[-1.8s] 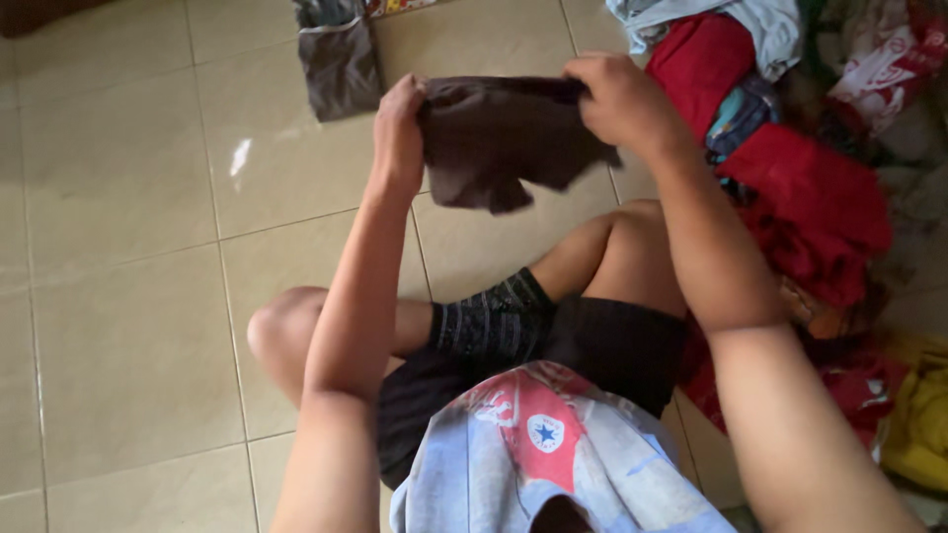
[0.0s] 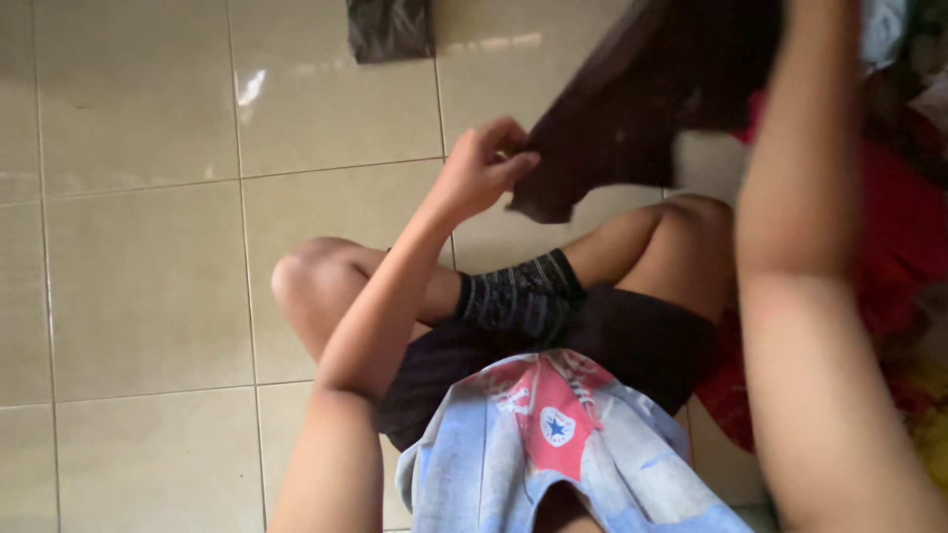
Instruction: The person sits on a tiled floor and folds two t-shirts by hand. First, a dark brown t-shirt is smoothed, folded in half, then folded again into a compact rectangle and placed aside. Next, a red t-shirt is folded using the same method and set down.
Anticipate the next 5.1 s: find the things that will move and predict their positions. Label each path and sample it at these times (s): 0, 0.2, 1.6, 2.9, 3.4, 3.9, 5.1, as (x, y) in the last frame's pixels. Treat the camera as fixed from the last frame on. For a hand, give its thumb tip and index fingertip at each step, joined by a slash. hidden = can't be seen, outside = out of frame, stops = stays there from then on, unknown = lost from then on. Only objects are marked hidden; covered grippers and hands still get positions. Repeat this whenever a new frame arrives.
dark brown t-shirt: (644, 89) (570, 105) (512, 137) (514, 127) (515, 121) (510, 128) (501, 153)
left hand: (529, 157)/(523, 149) (483, 171)/(476, 168) (455, 230)/(452, 226) (435, 182)/(424, 176) (413, 140)/(404, 133) (408, 186)/(400, 182) (429, 192)/(424, 192)

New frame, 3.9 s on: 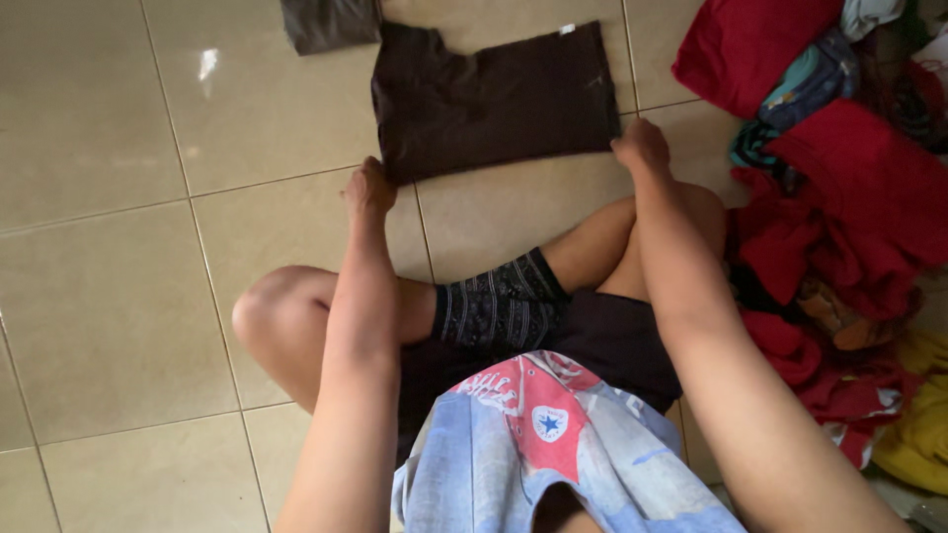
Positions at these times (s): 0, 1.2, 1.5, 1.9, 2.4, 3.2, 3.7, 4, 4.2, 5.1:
dark brown t-shirt: (496, 104) (488, 135) (506, 130) (505, 134) (495, 132) (497, 128) (497, 129) (495, 133) (491, 132) (482, 138)
left hand: (387, 177)/(378, 172) (412, 184)/(406, 183) (405, 181)/(407, 175) (404, 187)/(407, 184) (401, 151)/(400, 176) (394, 153)/(389, 156) (396, 171)/(389, 155) (380, 164)/(379, 156) (409, 171)/(405, 169) (406, 174)/(397, 171)
right hand: (614, 143)/(631, 138) (560, 156)/(564, 147) (459, 127)/(461, 126) (438, 135)/(436, 128) (446, 190)/(441, 186) (446, 201)/(432, 199) (460, 199)/(441, 191) (463, 194)/(445, 177) (518, 151)/(513, 139) (588, 142)/(591, 131)

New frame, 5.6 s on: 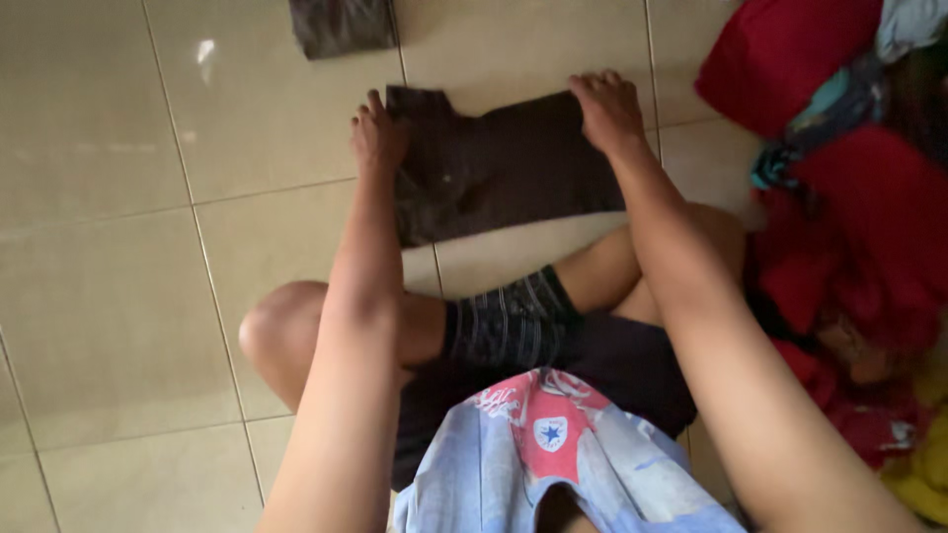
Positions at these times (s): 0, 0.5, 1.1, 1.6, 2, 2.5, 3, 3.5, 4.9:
dark brown t-shirt: (504, 166) (503, 174) (502, 184) (506, 189) (505, 181) (507, 175) (512, 174) (509, 175) (506, 180)
left hand: (402, 124)/(373, 93) (399, 134)/(394, 125) (400, 183)/(399, 174) (398, 173)/(396, 164) (380, 170)/(382, 166) (435, 177)/(429, 167) (419, 198)/(430, 193) (414, 166)/(407, 152) (379, 162)/(379, 150)
right hand: (593, 100)/(576, 82) (597, 112)/(593, 100) (603, 164)/(600, 160) (604, 149)/(603, 143) (614, 138)/(617, 135) (596, 166)/(600, 151) (599, 171)/(599, 152) (610, 166)/(602, 152) (608, 161)/(611, 151)

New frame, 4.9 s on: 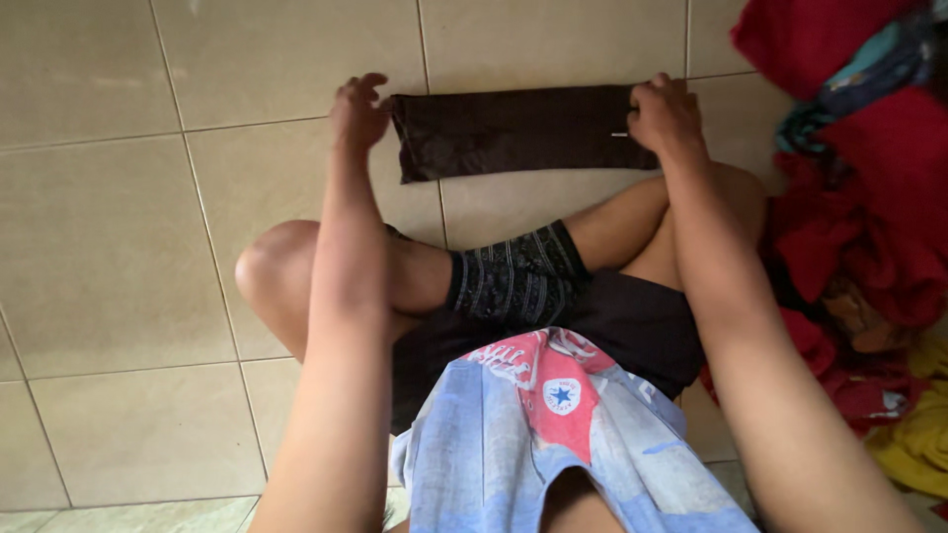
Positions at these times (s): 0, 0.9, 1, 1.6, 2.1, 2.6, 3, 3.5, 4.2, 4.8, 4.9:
dark brown t-shirt: (521, 130) (524, 124) (527, 123) (535, 101) (524, 75) (524, 65) (526, 61) (519, 89) (523, 78) stops
left hand: (383, 102)/(383, 88) (421, 117)/(424, 108) (430, 118)/(434, 111) (433, 56)/(428, 40) (462, 96)/(446, 69) (441, 106)/(442, 93) (432, 103)/(434, 89) (435, 171)/(429, 164) (418, 124)/(417, 117) (409, 114)/(412, 97) (410, 113)/(415, 94)
right hand: (634, 115)/(638, 104) (638, 122)/(635, 108) (639, 122)/(636, 110) (656, 47)/(662, 29) (633, 86)/(627, 55) (642, 68)/(642, 54) (658, 69)/(660, 60) (653, 150)/(646, 146) (650, 94)/(650, 77) (650, 73)/(650, 46) (643, 78)/(649, 46)

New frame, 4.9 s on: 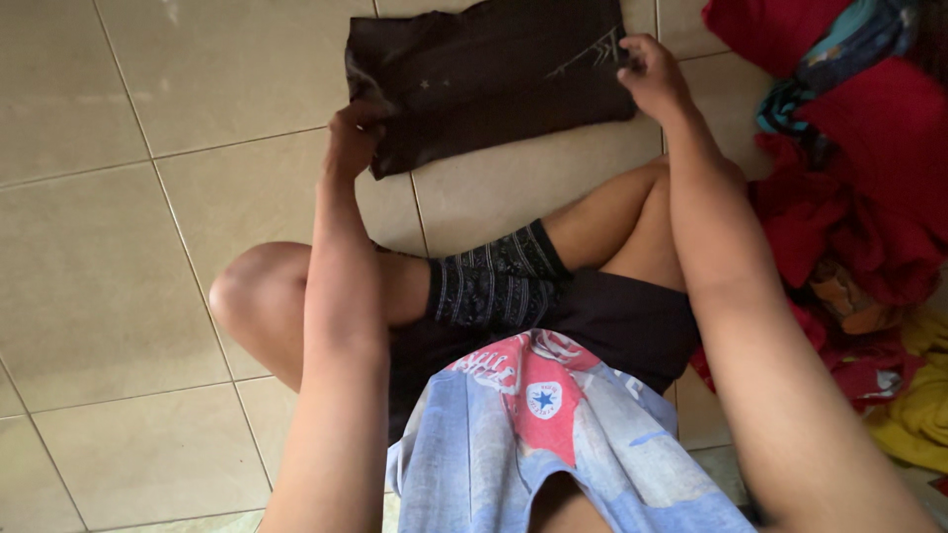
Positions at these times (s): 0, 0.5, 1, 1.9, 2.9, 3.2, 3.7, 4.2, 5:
dark brown t-shirt: (490, 83) (490, 82) (491, 83) (490, 81) (491, 86) (494, 85) (501, 94) (499, 83) (506, 124)
left hand: (379, 130)/(383, 110) (384, 143)/(354, 111) (377, 140)/(358, 113) (435, 161)/(439, 148) (474, 160)/(471, 155) (458, 145)/(428, 120) (396, 69)/(392, 46) (363, 20)/(369, 14) (396, 151)/(395, 152)
right hand: (620, 74)/(623, 41) (615, 93)/(640, 35) (622, 107)/(645, 42) (598, 129)/(602, 118) (571, 145)/(568, 133) (580, 129)/(588, 112) (604, 49)/(605, 47) outside (629, 103)/(625, 102)

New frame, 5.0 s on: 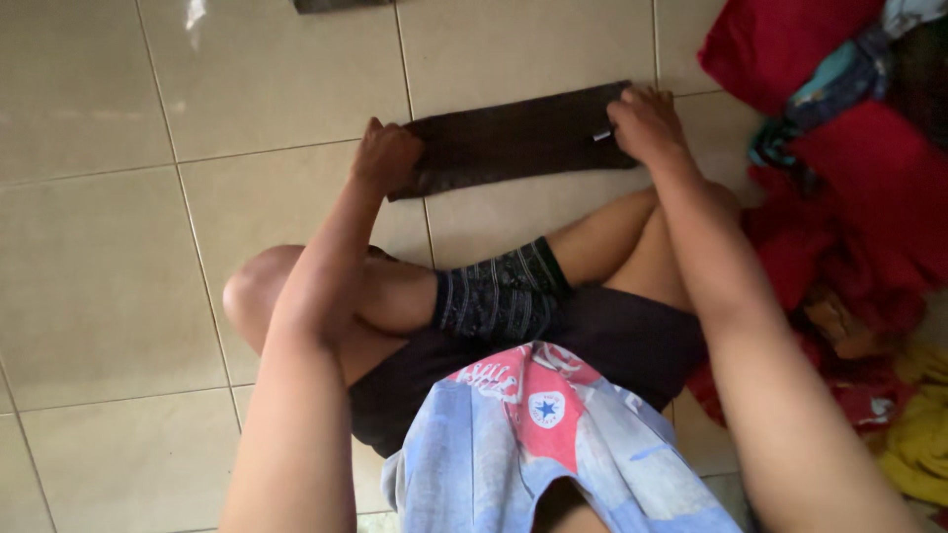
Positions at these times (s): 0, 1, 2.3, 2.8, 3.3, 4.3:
left hand: (408, 159)/(407, 160) (384, 136)/(384, 120) (380, 109)/(375, 95) (380, 102)/(367, 91) (426, 129)/(422, 126) (432, 142)/(429, 111)
right hand: (623, 125)/(620, 124) (636, 92)/(640, 92) (638, 76)/(640, 83) (645, 72)/(656, 80) (625, 107)/(626, 107) (605, 118)/(626, 70)

